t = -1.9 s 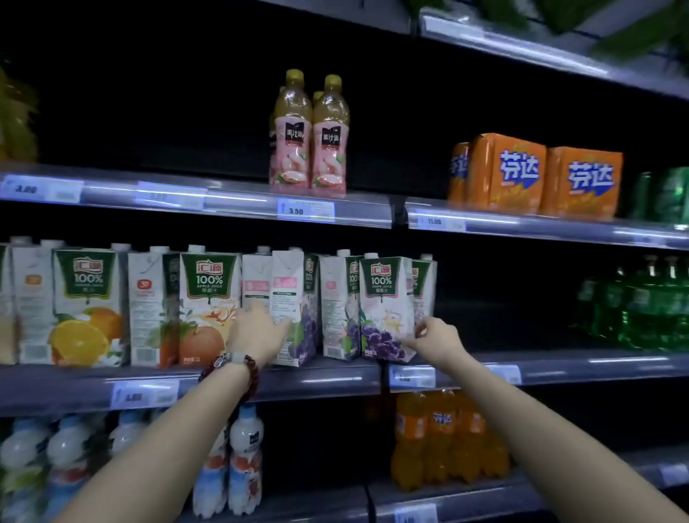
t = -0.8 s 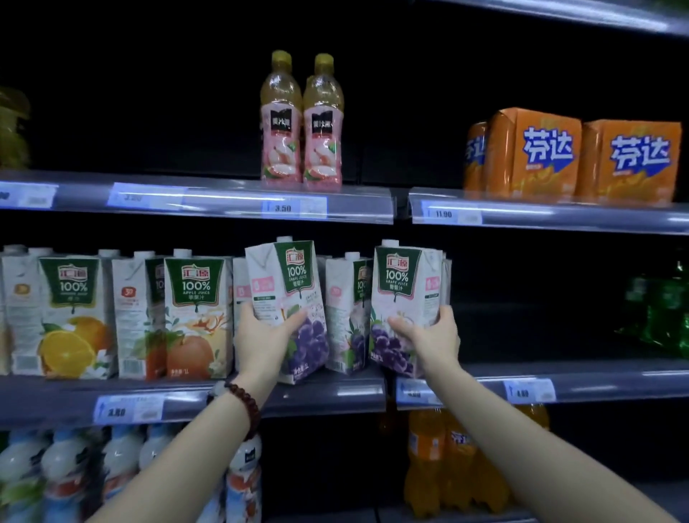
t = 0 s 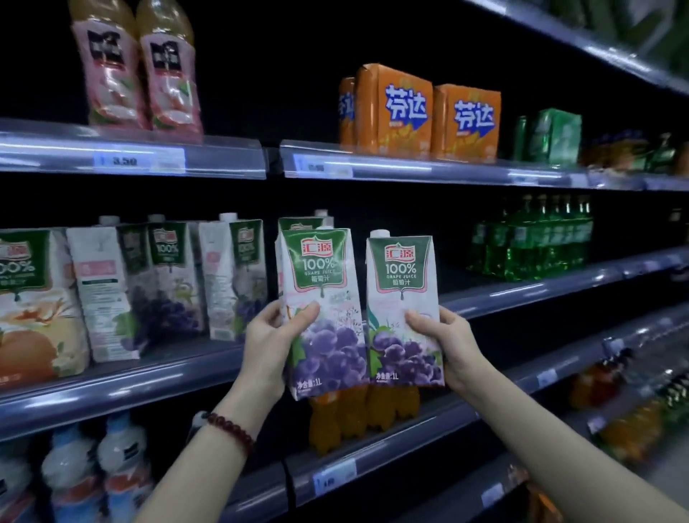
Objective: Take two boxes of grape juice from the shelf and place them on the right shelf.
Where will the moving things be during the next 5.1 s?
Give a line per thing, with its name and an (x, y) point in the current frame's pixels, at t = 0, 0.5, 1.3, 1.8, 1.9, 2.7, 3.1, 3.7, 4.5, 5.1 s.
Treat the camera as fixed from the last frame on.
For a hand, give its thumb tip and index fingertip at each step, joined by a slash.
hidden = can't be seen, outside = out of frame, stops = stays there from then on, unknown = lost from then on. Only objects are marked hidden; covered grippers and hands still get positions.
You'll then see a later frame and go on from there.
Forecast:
grape juice carton: (322, 313) (504, 305) (617, 277) (660, 262) (671, 261) (661, 235) (641, 230) (640, 231) (650, 232) (648, 232)
grape juice carton: (404, 311) (579, 306) (677, 284) outside outside outside (674, 227) (667, 226) (682, 227) (687, 227)
left hand: (320, 314)/(313, 304) (512, 302)/(480, 296) (621, 272)/(600, 269) (667, 256)/(645, 256) (679, 254)/(656, 255) (669, 232)/(650, 233) (649, 226)/(632, 229) (650, 228)/(629, 229) (658, 233)/(643, 229) (647, 248)/(645, 245)
right hand: (402, 324)/(403, 312) (571, 317)/(555, 306) (673, 291)/(660, 286) outside outside outside/(679, 240) (664, 232)/(650, 232) (654, 233)/(638, 228) (663, 237)/(647, 234) (663, 244)/(664, 241)

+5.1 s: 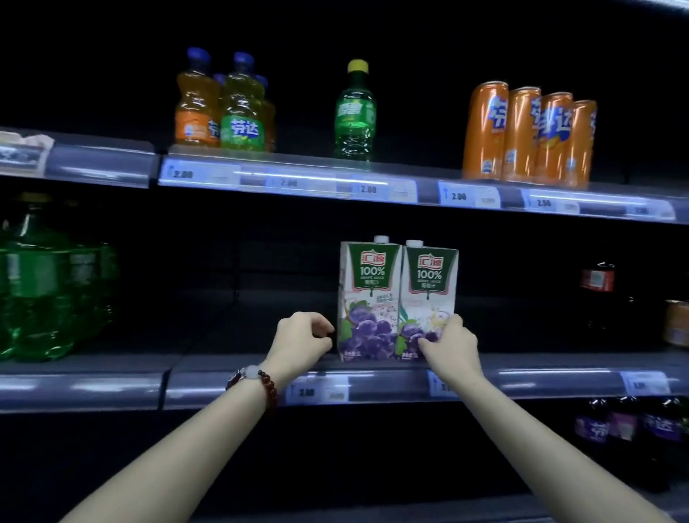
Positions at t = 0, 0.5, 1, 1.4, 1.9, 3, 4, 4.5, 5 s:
left hand: (325, 340)/(333, 331) (28, 411)/(50, 399) outside unknown
right hand: (422, 338)/(442, 328) (174, 374)/(176, 375) outside outside outside outside outside outside outside

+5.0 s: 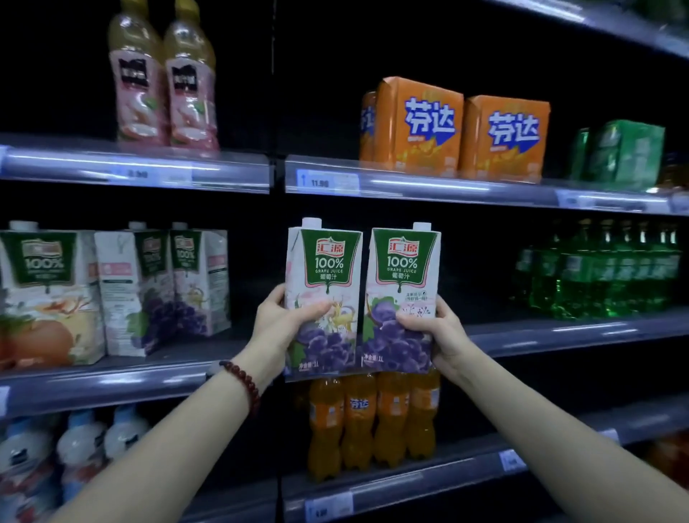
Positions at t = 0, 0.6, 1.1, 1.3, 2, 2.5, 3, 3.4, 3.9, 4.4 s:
grape juice carton: (323, 303) (470, 315) (666, 325) outside outside outside outside outside outside outside
grape juice carton: (401, 300) (544, 314) outside outside outside outside outside outside outside outside
left hand: (332, 310)/(314, 292) (483, 317)/(456, 304) (680, 328)/(644, 316) outside outside outside outside outside outside outside
right hand: (393, 324)/(402, 299) (546, 341)/(534, 312) outside outside outside outside outside outside outside outside

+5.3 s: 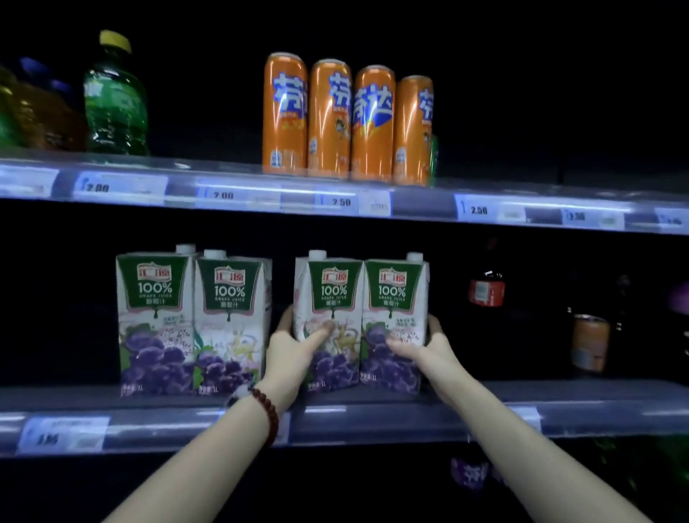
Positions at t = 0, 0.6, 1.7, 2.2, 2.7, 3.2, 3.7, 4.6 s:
left hand: (336, 318)/(291, 305) (299, 356)/(298, 341) outside unknown
right hand: (384, 348)/(405, 321) (402, 366)/(416, 353) outside outside unknown

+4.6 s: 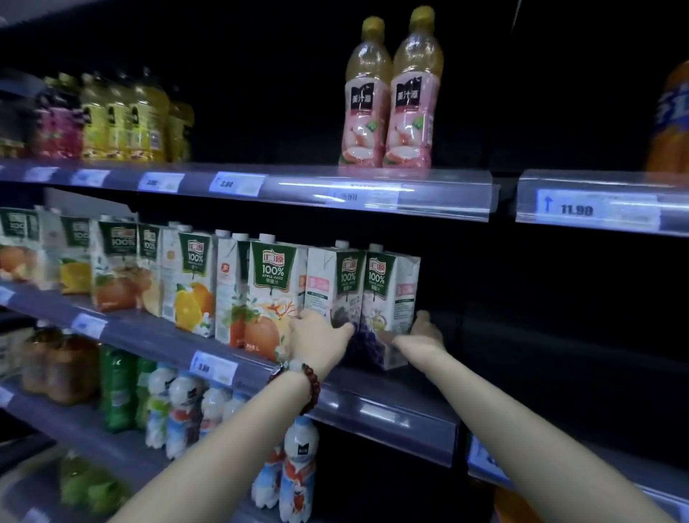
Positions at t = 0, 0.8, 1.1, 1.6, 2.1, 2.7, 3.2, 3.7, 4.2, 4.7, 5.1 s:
grape juice carton: (333, 293) (346, 294) (344, 299) (374, 306) (419, 334) outside hidden hidden hidden hidden hidden
grape juice carton: (389, 307) (404, 313) (402, 316) (446, 323) (521, 350) outside hidden hidden hidden hidden hidden
left hand: (349, 322)/(313, 328) (373, 324)/(328, 312) (366, 326)/(333, 311) (392, 330)/(363, 304) (441, 362)/(404, 332) outside unknown
right hand: (377, 333)/(407, 323) (385, 334)/(413, 318) (383, 335)/(410, 322) (426, 348)/(457, 324) (490, 376)/(529, 354) outside unknown

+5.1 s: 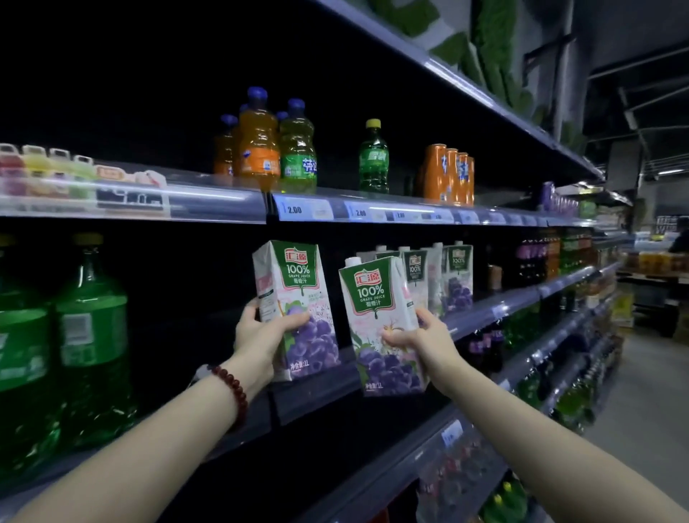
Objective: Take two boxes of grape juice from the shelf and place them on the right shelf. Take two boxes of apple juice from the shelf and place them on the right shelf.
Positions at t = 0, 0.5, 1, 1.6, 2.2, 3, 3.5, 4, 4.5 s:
grape juice carton: (297, 310) (278, 309) (268, 314) (285, 317) (283, 317) (284, 313) (284, 313) hidden hidden
grape juice carton: (382, 326) (351, 301) (334, 294) (339, 300) (347, 302) (352, 304) hidden hidden hidden
left hand: (310, 318)/(277, 299) (291, 313)/(265, 295) (288, 321)/(256, 300) (308, 333)/(276, 306) (305, 329)/(273, 310) (230, 392)/(240, 381) outside unknown
right hand: (381, 343)/(394, 316) (354, 312)/(354, 294) (335, 304)/(343, 281) (339, 302)/(345, 302) (345, 313)/(352, 315) (319, 362)/(316, 354) outside unknown

